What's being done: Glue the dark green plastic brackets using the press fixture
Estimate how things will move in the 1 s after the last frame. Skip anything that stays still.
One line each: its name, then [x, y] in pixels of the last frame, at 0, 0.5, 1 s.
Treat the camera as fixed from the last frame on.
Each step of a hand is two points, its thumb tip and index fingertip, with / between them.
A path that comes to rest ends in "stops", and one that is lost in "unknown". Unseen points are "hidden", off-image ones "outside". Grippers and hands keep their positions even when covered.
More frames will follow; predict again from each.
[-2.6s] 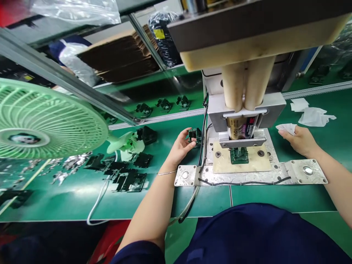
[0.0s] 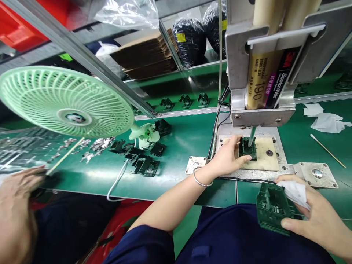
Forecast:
dark green plastic bracket: [275, 209] [310, 202] [281, 206]
white wiping tissue: [294, 194] [341, 195] [311, 193]
left hand: [252, 160]/[244, 137] [207, 175]/[201, 157] [271, 238]/[263, 171]
right hand: [279, 215]/[276, 184] [313, 204]/[318, 177] [276, 222]/[277, 177]

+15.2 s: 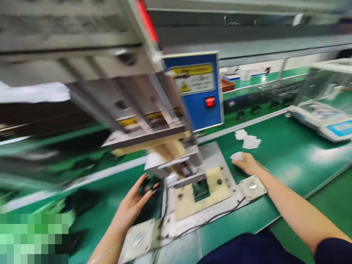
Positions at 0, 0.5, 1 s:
dark green plastic bracket: [149, 185] [155, 187] [156, 186]
right hand: [231, 160]/[234, 160] [238, 161]/[243, 162] [238, 162]/[242, 163]

